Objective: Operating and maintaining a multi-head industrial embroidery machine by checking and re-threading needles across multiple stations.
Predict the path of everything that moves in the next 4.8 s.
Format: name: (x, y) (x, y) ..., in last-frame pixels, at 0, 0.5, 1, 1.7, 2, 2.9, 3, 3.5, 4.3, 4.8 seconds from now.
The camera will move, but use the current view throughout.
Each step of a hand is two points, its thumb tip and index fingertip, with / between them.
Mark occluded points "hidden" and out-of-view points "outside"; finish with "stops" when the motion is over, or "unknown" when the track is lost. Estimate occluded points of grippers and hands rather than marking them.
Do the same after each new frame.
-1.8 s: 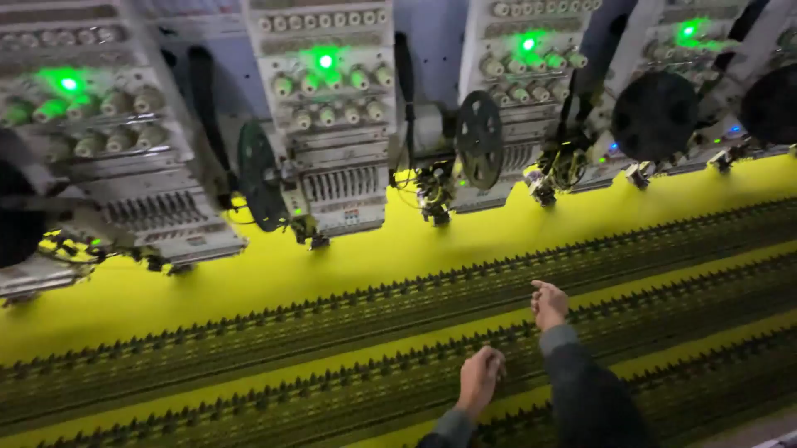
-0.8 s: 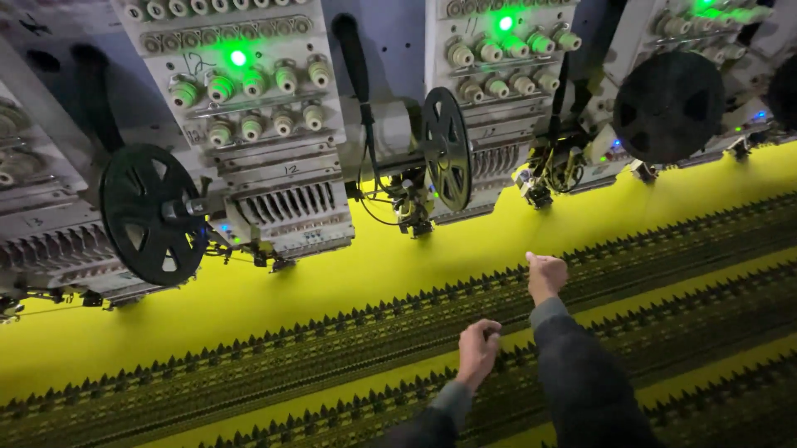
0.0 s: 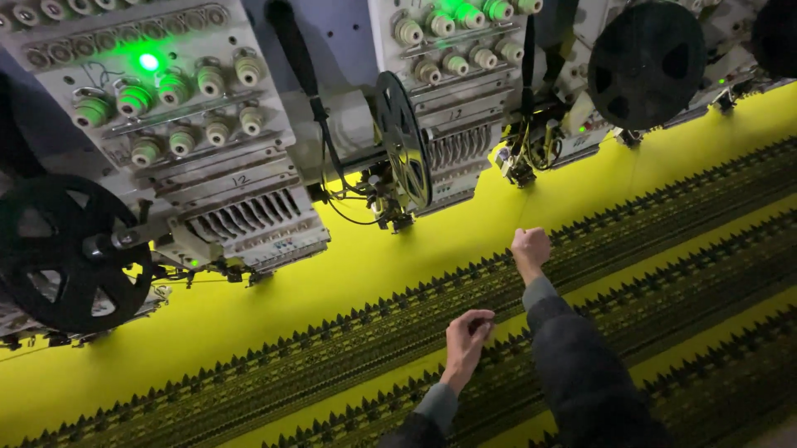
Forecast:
left hand: (490, 322)/(494, 313) (490, 326)/(495, 316) (489, 322)/(495, 313) (492, 328)/(497, 316) (489, 325)/(495, 316) (530, 362)/(546, 363) (537, 382)/(542, 383) outside outside outside
right hand: (518, 233)/(531, 237) (516, 226)/(518, 237) (514, 235)/(521, 238) (518, 215)/(522, 227) (530, 224)/(534, 228) (539, 322)/(547, 323) (553, 335)/(557, 333) outside outside outside

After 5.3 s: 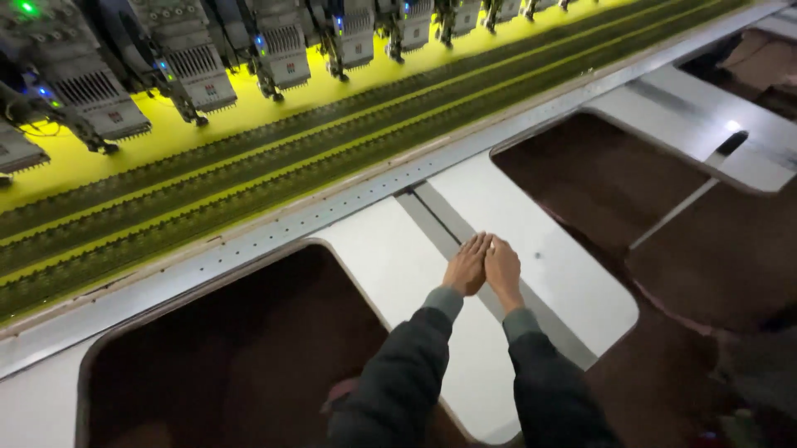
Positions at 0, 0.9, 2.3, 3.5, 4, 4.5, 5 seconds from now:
left hand: (485, 262)/(492, 238) (500, 259)/(498, 231) (427, 247)/(425, 224) (400, 203)/(389, 180) (368, 191)/(357, 165) (321, 181)/(318, 177) (294, 181)/(293, 178)
right hand: (493, 247)/(490, 237) (505, 244)/(499, 231) (438, 228)/(426, 220) (392, 190)/(385, 182) (359, 179)/(355, 169) (342, 173)/(337, 164) (336, 170)/(331, 160)

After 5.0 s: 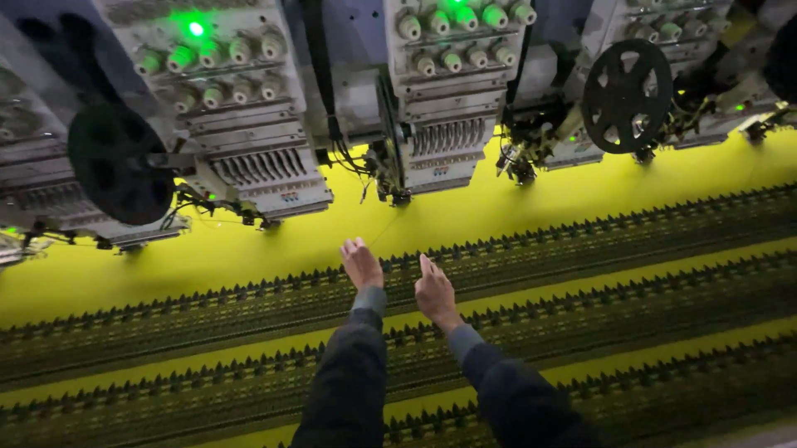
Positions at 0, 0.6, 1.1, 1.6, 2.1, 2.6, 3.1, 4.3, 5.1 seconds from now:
left hand: (361, 253)/(361, 248) (382, 249)/(381, 249) (388, 254)/(373, 245) (389, 268)/(391, 266) (436, 276)/(441, 272) (498, 250)/(487, 240) (513, 267)/(511, 269) (522, 249)/(516, 240) (524, 247)/(517, 238)
right hand: (423, 281)/(421, 255) (429, 281)/(426, 261) (426, 284)/(426, 261) (397, 245)/(402, 237) (451, 249)/(442, 244) (528, 232)/(531, 228) (529, 228)/(523, 223) (555, 220)/(567, 218) (564, 227)/(559, 222)

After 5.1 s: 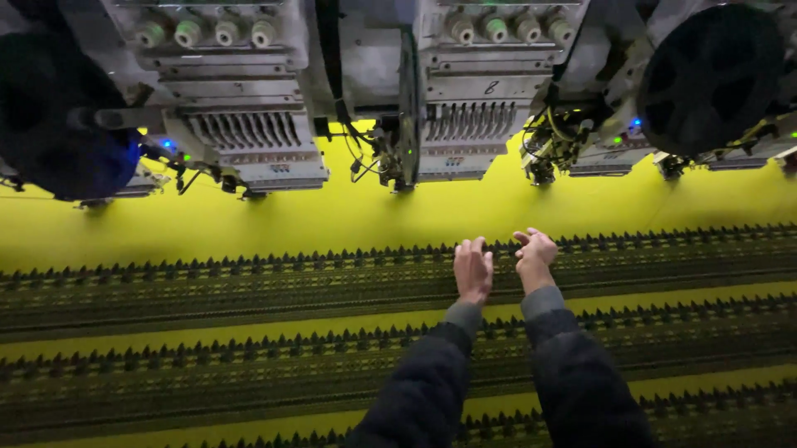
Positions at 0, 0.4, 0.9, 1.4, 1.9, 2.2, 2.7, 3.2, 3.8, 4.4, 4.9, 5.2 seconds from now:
thin dark thread: hidden hidden hidden hidden (566, 208) (566, 208) (565, 207) (548, 243) hidden hidden hidden hidden
left hand: (488, 253)/(483, 242) (488, 254)/(474, 243) (499, 272)/(501, 274) (539, 284)/(537, 286) (509, 260)/(508, 262) (528, 246)/(522, 235) (542, 230)/(538, 231) (543, 266)/(544, 271) (556, 379)/(567, 382) outside outside outside
right hand: (536, 236)/(532, 230) (524, 235)/(519, 230) (522, 232)/(515, 226) (552, 251)/(544, 239) (572, 242)/(565, 234) (567, 230)/(563, 226) (566, 229)/(563, 224) (562, 228)/(558, 220) (584, 346)/(576, 329) outside outside outside

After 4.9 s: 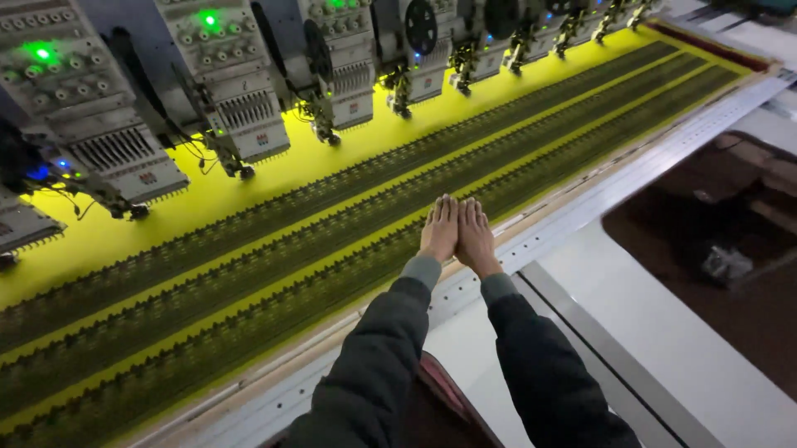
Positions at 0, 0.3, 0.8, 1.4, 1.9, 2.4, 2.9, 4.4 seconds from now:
left hand: (453, 232)/(455, 200) (484, 231)/(486, 203) (499, 260)/(508, 222) (524, 253)/(527, 224) (509, 259)/(510, 224) (496, 251)/(493, 220) (459, 255)/(448, 225) (402, 220)/(389, 196)
right hand: (455, 245)/(461, 203) (483, 251)/(494, 209) (506, 273)/(518, 227) (524, 278)/(537, 230) (514, 279)/(518, 229) (506, 272)/(507, 223) (469, 272)/(460, 227) (406, 216)/(394, 199)

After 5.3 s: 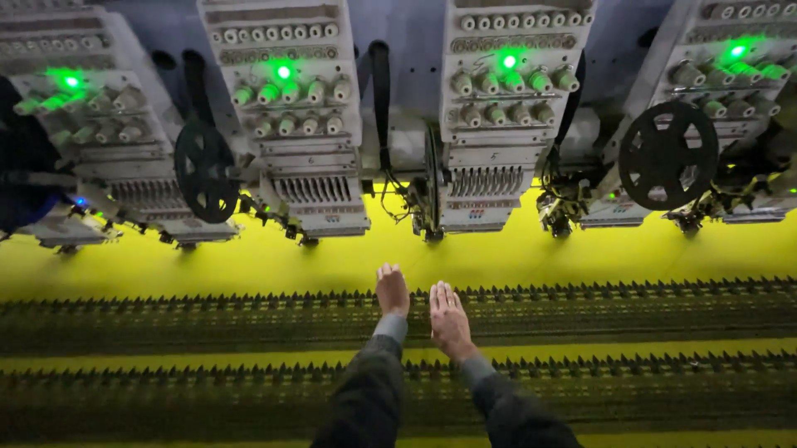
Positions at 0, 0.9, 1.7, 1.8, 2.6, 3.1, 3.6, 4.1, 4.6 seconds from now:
left hand: (399, 276)/(397, 271) (434, 256)/(431, 262) (513, 253)/(512, 256) (526, 260)/(520, 263) (565, 308)/(575, 303) (537, 285)/(545, 284) (534, 264)/(527, 257) (550, 277)/(544, 276) (580, 310)/(584, 315)
right hand: (438, 325)/(432, 288) (436, 254)/(436, 238) (531, 278)/(532, 273) (531, 278)/(531, 273) (557, 278)/(554, 278) (559, 276)/(556, 277) (588, 250)/(565, 258) (568, 248)/(560, 253) (597, 293)/(589, 282)

